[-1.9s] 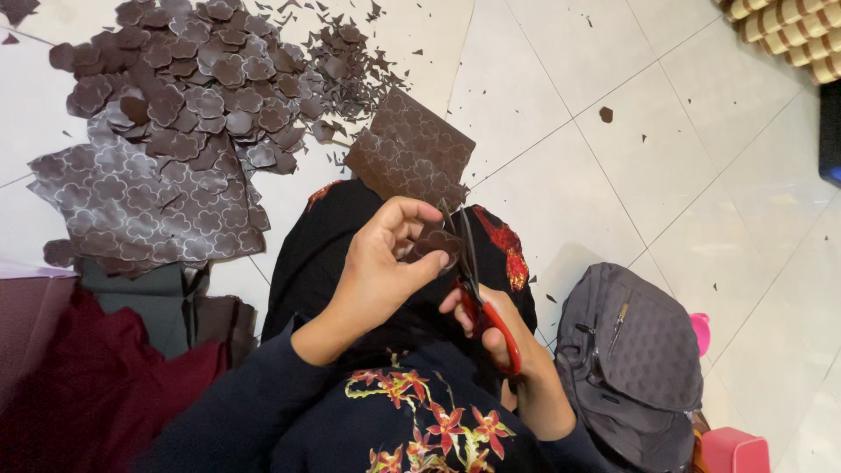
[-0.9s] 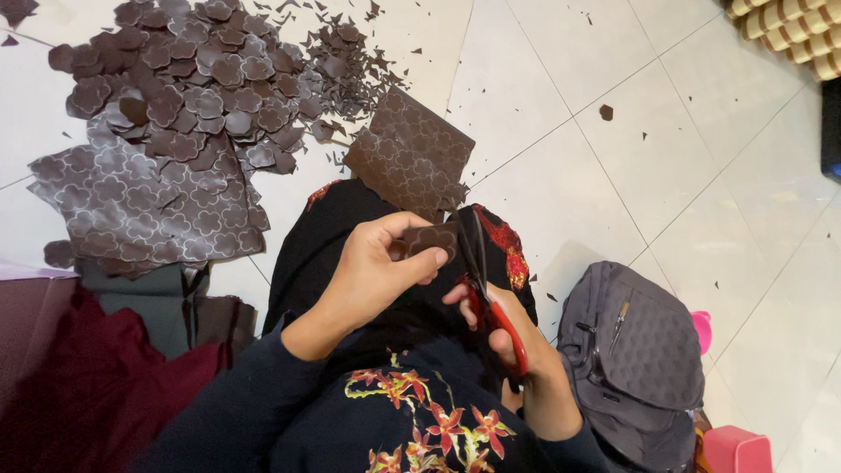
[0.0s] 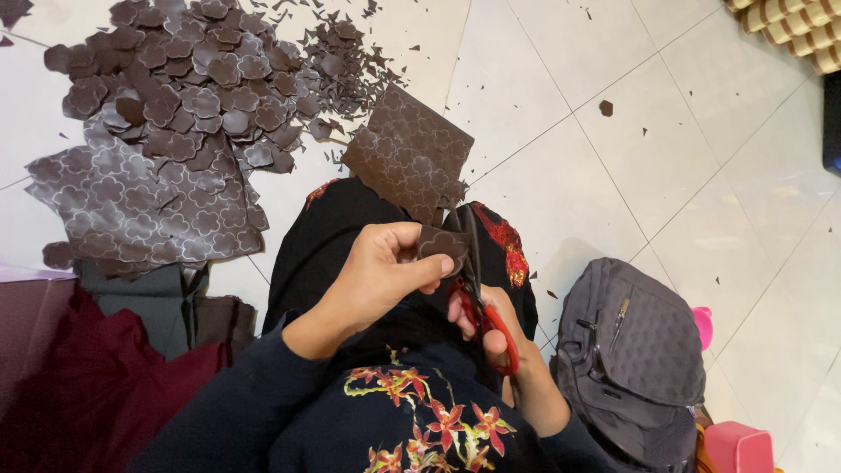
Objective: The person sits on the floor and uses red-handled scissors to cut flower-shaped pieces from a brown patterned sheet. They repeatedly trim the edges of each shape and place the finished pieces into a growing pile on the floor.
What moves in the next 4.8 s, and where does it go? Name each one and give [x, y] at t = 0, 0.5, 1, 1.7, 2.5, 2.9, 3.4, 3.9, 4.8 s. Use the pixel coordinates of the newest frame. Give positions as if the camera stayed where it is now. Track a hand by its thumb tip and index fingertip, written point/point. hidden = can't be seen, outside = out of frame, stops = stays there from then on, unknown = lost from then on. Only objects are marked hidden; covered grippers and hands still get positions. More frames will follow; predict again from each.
left hand: [448, 263]/[453, 257] [454, 259]/[451, 261] [455, 260]/[449, 265] [457, 255]/[452, 259] [449, 259]/[441, 262] [453, 259]/[445, 262] [437, 258]/[432, 258] [440, 261]/[433, 264] [447, 245]/[437, 252]
right hand: [487, 326]/[456, 316] [514, 340]/[445, 316] [515, 342]/[464, 327] [497, 319]/[472, 330] [505, 347]/[462, 319] [499, 344]/[467, 327] [498, 339]/[453, 299] [505, 342]/[454, 307] [506, 344]/[458, 315]

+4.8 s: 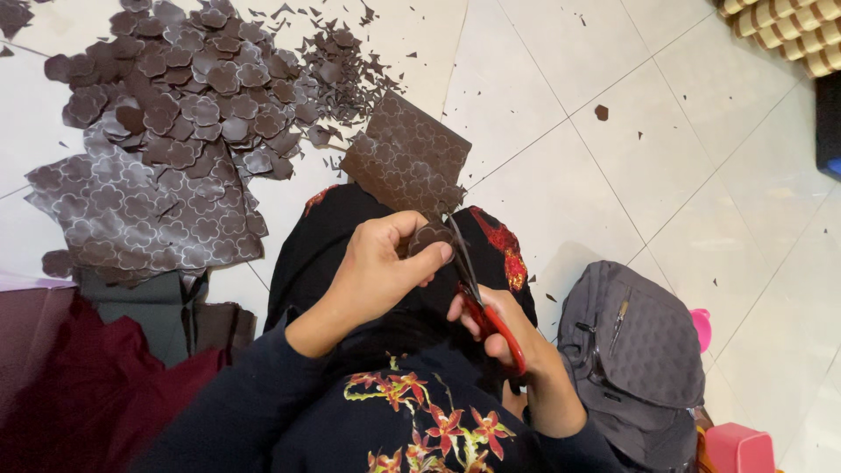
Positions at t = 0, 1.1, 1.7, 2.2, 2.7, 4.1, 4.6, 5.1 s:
red-handled scissors: [473, 292] [476, 293] [479, 288] [481, 290] [473, 293] [500, 257] stops
small brown flower-shaped piece: [432, 242] [435, 246] [427, 257] [430, 249] [429, 249] [327, 194] hidden hidden
left hand: [446, 249]/[436, 256] [447, 256]/[438, 260] [439, 271]/[426, 262] [444, 259]/[438, 260] [441, 257]/[436, 259] [319, 186]/[325, 177] [338, 349]/[279, 274] [388, 384]/[390, 364]
right hand: [506, 347]/[458, 319] [509, 337]/[472, 330] [506, 340]/[468, 309] [509, 339]/[472, 315] [505, 339]/[456, 324] [500, 262]/[466, 273] [492, 265]/[468, 274] [474, 266]/[461, 264]

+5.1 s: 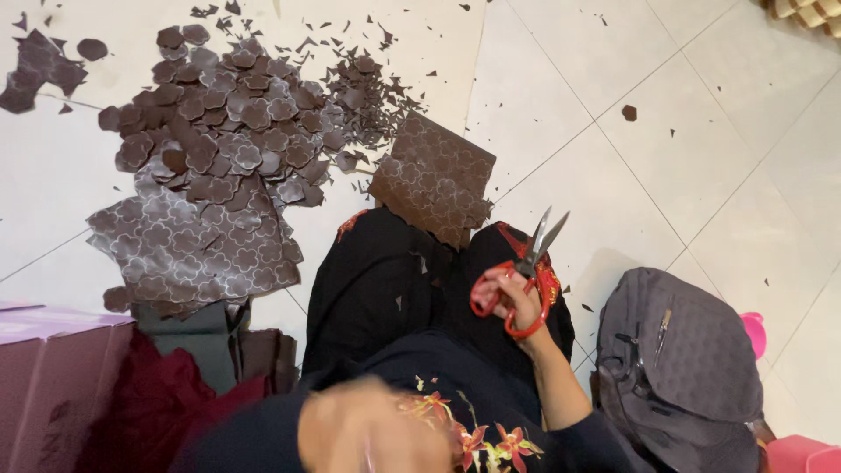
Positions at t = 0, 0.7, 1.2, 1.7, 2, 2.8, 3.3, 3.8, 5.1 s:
red-handled scissors: [526, 269] [427, 216] [423, 212] [466, 178] [464, 179] [497, 150] [530, 148] [475, 170] [432, 190]
brown flower-patterned sheet: [432, 176] [432, 176] [432, 176] [430, 175] [427, 173] [443, 138] [457, 141] [464, 136] [454, 148]
left hand: [430, 416]/[433, 400] [307, 251]/[270, 227] [306, 255]/[271, 232] stops
right hand: [505, 277]/[491, 275] [421, 227]/[434, 210] [428, 222]/[435, 203] [445, 179]/[477, 183] [445, 185]/[477, 180] [483, 157]/[497, 157] [506, 143]/[518, 146] [459, 168]/[474, 164] [438, 195]/[451, 190]

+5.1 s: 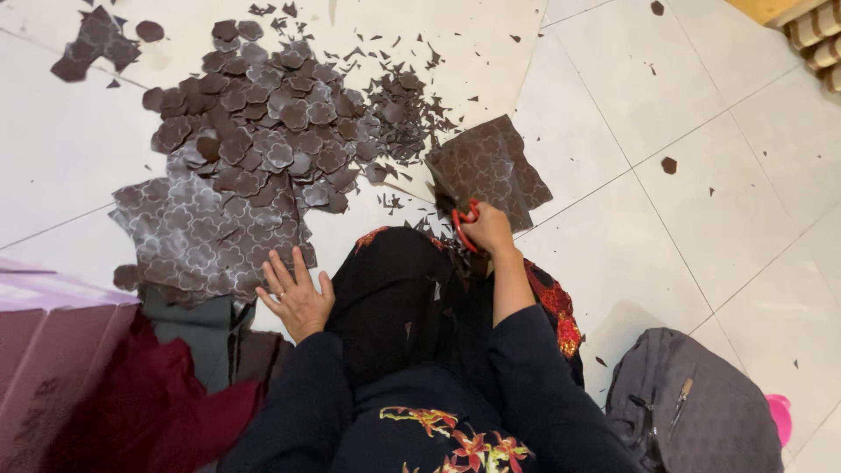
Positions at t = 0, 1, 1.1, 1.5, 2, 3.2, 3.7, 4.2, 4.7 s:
red-handled scissors: [455, 213] [507, 207] [513, 207] [511, 209] [502, 212] [537, 205] [529, 207] [493, 231] [459, 274]
brown flower-patterned sheet: [484, 175] [473, 177] [473, 177] [473, 177] [471, 175] [472, 192] [454, 171] [422, 166] [391, 146]
left hand: [322, 264]/[292, 236] [278, 235]/[272, 222] [289, 235]/[275, 222] [444, 202]/[437, 186] [456, 244]/[442, 223] [465, 206]/[477, 216] [434, 201]/[446, 201] [419, 189]/[428, 181] [405, 191]/[410, 187]
right hand: [460, 218]/[474, 215] [483, 197]/[477, 199] [489, 195]/[478, 198] [490, 195]/[474, 202] [480, 196]/[467, 206] [498, 204]/[515, 200] [489, 209]/[506, 206] [475, 227]/[473, 229] [450, 294]/[439, 288]

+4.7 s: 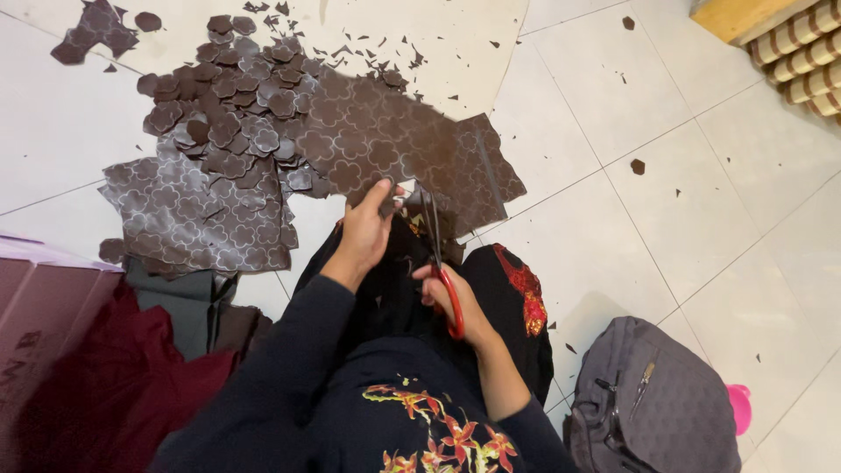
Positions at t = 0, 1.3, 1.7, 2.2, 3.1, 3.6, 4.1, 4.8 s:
red-handled scissors: [438, 263] [578, 291] [574, 299] [542, 291] [483, 305] stops
brown flower-patterned sheet: [374, 138] [472, 251] [474, 258] [463, 270] [408, 220] [423, 234] [427, 233] [434, 247]
left hand: [386, 181]/[391, 176] [386, 355]/[439, 283] [408, 274]/[417, 259] [412, 290]/[418, 269] [354, 238]/[358, 222] [367, 248]/[370, 237] [369, 249]/[370, 228] [377, 255]/[380, 228]
right hand: [428, 282]/[418, 277] [516, 294]/[528, 277] [518, 303]/[527, 293] [509, 291]/[525, 280] [469, 329]/[462, 317] [470, 323]/[460, 322] [479, 326]/[469, 334] [482, 325]/[463, 327]

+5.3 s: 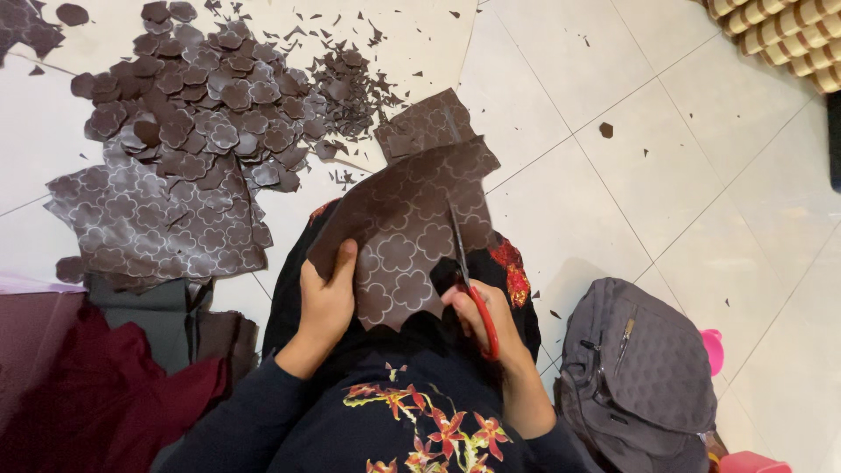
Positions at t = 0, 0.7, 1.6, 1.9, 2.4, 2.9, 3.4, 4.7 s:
red-handled scissors: [465, 276] [462, 278] [473, 290] [482, 291] [481, 291] [480, 289] [487, 288] [490, 281]
brown flower-patterned sheet: [407, 231] [402, 240] [418, 249] [433, 256] [435, 257] [437, 257] [438, 258] [428, 264]
left hand: [353, 243]/[357, 225] [357, 253]/[364, 242] [367, 257]/[374, 248] [373, 261]/[382, 246] [376, 264]/[386, 249] stops
right hand: [457, 299]/[447, 305] [454, 303]/[444, 301] [467, 313]/[453, 299] [485, 316]/[460, 305] [488, 318]/[464, 311] [486, 311]/[462, 310] [479, 307]/[461, 308] [491, 305]/[467, 291]

